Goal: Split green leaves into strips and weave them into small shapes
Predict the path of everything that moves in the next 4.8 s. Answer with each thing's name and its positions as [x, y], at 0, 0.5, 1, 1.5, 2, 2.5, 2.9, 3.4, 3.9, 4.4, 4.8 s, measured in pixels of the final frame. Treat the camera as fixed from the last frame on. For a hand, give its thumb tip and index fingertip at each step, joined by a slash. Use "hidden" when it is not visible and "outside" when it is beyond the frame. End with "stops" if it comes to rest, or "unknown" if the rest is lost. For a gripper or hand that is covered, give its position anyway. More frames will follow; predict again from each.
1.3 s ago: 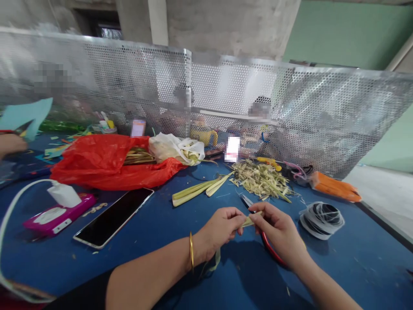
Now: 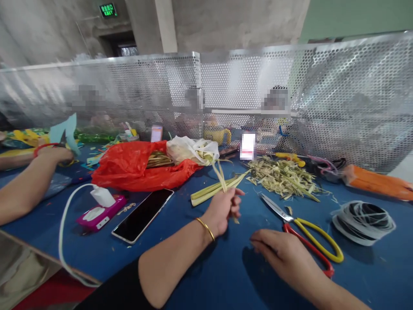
bunch of narrow leaf strips: [224, 185] [229, 179] [248, 196] [251, 197] [254, 201] [253, 200] [246, 196] [251, 202] [253, 202] stops
wide pale green leaf: [235, 182] [237, 182] [273, 216] [284, 243] [278, 253] [275, 255] [267, 252] [267, 258] [266, 260] [267, 263] [267, 268]
left hand: [235, 186]/[243, 195] [225, 189]/[224, 192] [266, 209]/[261, 222] [275, 211]/[277, 216] [281, 228]/[270, 223] [271, 224]/[262, 220] [264, 219]/[258, 214] [267, 229]/[259, 221] [270, 219]/[263, 223] [268, 218]/[266, 224] [270, 221]/[267, 227]
right hand: [254, 241]/[248, 247] [258, 235]/[252, 238] [280, 219]/[269, 215] [291, 213]/[286, 213] [272, 218]/[273, 220] [271, 216]/[279, 223] [270, 214]/[280, 223] [271, 214]/[273, 217] [267, 216]/[271, 222] [266, 218]/[271, 223] [266, 223]/[271, 226]

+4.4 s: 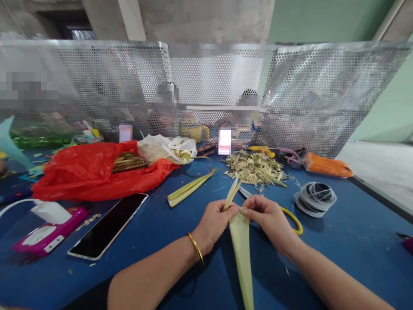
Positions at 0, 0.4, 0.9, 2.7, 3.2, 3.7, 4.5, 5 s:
bunch of narrow leaf strips: [231, 194] [231, 196] [229, 195] [211, 177] [220, 191] [221, 189] [215, 184] [192, 169]
wide pale green leaf: [241, 250] [241, 254] [243, 251] [231, 227] [233, 242] [234, 245] [237, 242] [224, 193]
left hand: [242, 208]/[241, 214] [244, 210]/[242, 217] [244, 207]/[240, 215] [226, 187]/[219, 194] [235, 197]/[230, 209] [235, 200]/[233, 209] [225, 192]/[224, 201] [199, 177]/[202, 182]
right hand: [239, 208]/[245, 212] [240, 213]/[245, 214] [239, 212]/[242, 207] [287, 197]/[281, 188] [228, 200]/[236, 200] [233, 199]/[241, 204] [238, 194]/[245, 198] unknown

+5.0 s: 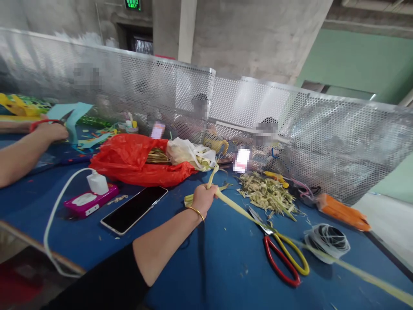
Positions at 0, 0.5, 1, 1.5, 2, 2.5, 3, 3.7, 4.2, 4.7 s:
bunch of narrow leaf strips: [212, 178] [190, 162] [249, 206] [240, 209] [226, 194] [234, 200] [229, 206] [229, 201] [232, 214] [229, 209]
wide pale green leaf: [237, 208] [211, 201] [205, 195] stops
left hand: [217, 187]/[218, 192] [199, 170]/[198, 172] [263, 218]/[263, 235] [256, 226]/[256, 235] [242, 201]/[241, 211] [247, 203]/[248, 212] [235, 199]/[239, 207] [240, 205]/[244, 213] [239, 204]/[251, 208] [235, 198]/[242, 200]

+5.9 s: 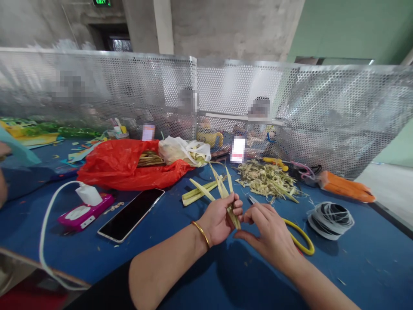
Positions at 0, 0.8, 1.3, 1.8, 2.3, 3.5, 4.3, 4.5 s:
bunch of narrow leaf strips: [228, 203] [259, 218] [256, 208] [246, 216] [251, 215] [236, 220] [225, 224] [225, 226]
left hand: [236, 193]/[238, 198] [263, 214]/[259, 233] [253, 211]/[249, 225] [251, 203]/[249, 223] [249, 214]/[247, 228] [244, 218]/[243, 229] [242, 209]/[244, 218] [243, 211]/[244, 220]
right hand: [237, 229]/[247, 226] [258, 205]/[258, 213] [267, 198]/[268, 201] [248, 209]/[249, 215] [258, 203]/[260, 210] [252, 217]/[249, 224] [279, 227]/[274, 224] [309, 226]/[300, 229]

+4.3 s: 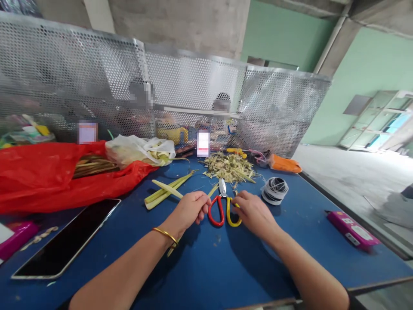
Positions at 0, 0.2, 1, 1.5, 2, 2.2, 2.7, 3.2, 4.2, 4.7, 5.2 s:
bunch of narrow leaf strips: [194, 215] [194, 217] [195, 220] [194, 224] [216, 227] [231, 226] [227, 223] [212, 217] [195, 215] stops
scissors with red and yellow handles: [224, 204] [224, 204] [224, 204] [224, 204] [224, 204] [224, 204] [224, 204] [224, 204] [241, 213] [275, 236] [262, 216]
piece of thin white string: hidden hidden hidden [266, 217] [259, 222] [255, 215] [249, 195] [246, 192] [231, 192] [226, 195] [224, 196]
left hand: [208, 198]/[210, 205] [209, 199]/[211, 206] [213, 201]/[213, 209] [212, 205]/[213, 212] [235, 203]/[238, 208] [245, 202]/[249, 206] [235, 199]/[238, 201] [223, 192]/[226, 194] [210, 191]/[211, 195] stops
right hand: [241, 204]/[237, 204] [262, 198]/[257, 202] [258, 209]/[263, 212] [264, 208]/[264, 210] [260, 214]/[257, 214] [257, 216]/[256, 221] [268, 185]/[272, 181] [273, 195]/[269, 179] [257, 229]/[246, 210] [275, 234]/[268, 234] [255, 204]/[254, 217]

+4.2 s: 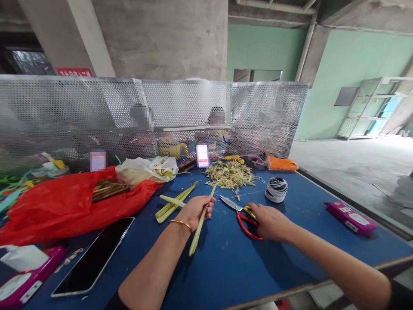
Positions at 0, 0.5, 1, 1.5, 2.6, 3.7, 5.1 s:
bunch of narrow leaf strips: [201, 221] [200, 222] [201, 224] [202, 220] [212, 221] [217, 221] [217, 199]
scissors with red and yellow handles: [244, 215] [275, 230] [262, 214] [265, 219] [268, 214] stops
piece of thin white string: [231, 196] [227, 200] [226, 201] [220, 201] [225, 207] [228, 216] [223, 201]
left hand: [212, 198]/[213, 201] [212, 198]/[213, 201] [214, 198]/[214, 202] [217, 196]/[217, 202] [226, 201]/[225, 208] [227, 220]/[231, 230] [221, 198]/[222, 203]
right hand: [260, 228]/[248, 212] [273, 228]/[269, 230] [253, 204]/[255, 216] [256, 211]/[257, 211] [224, 209]/[223, 212] [231, 210]/[234, 214] [225, 203]/[231, 211]

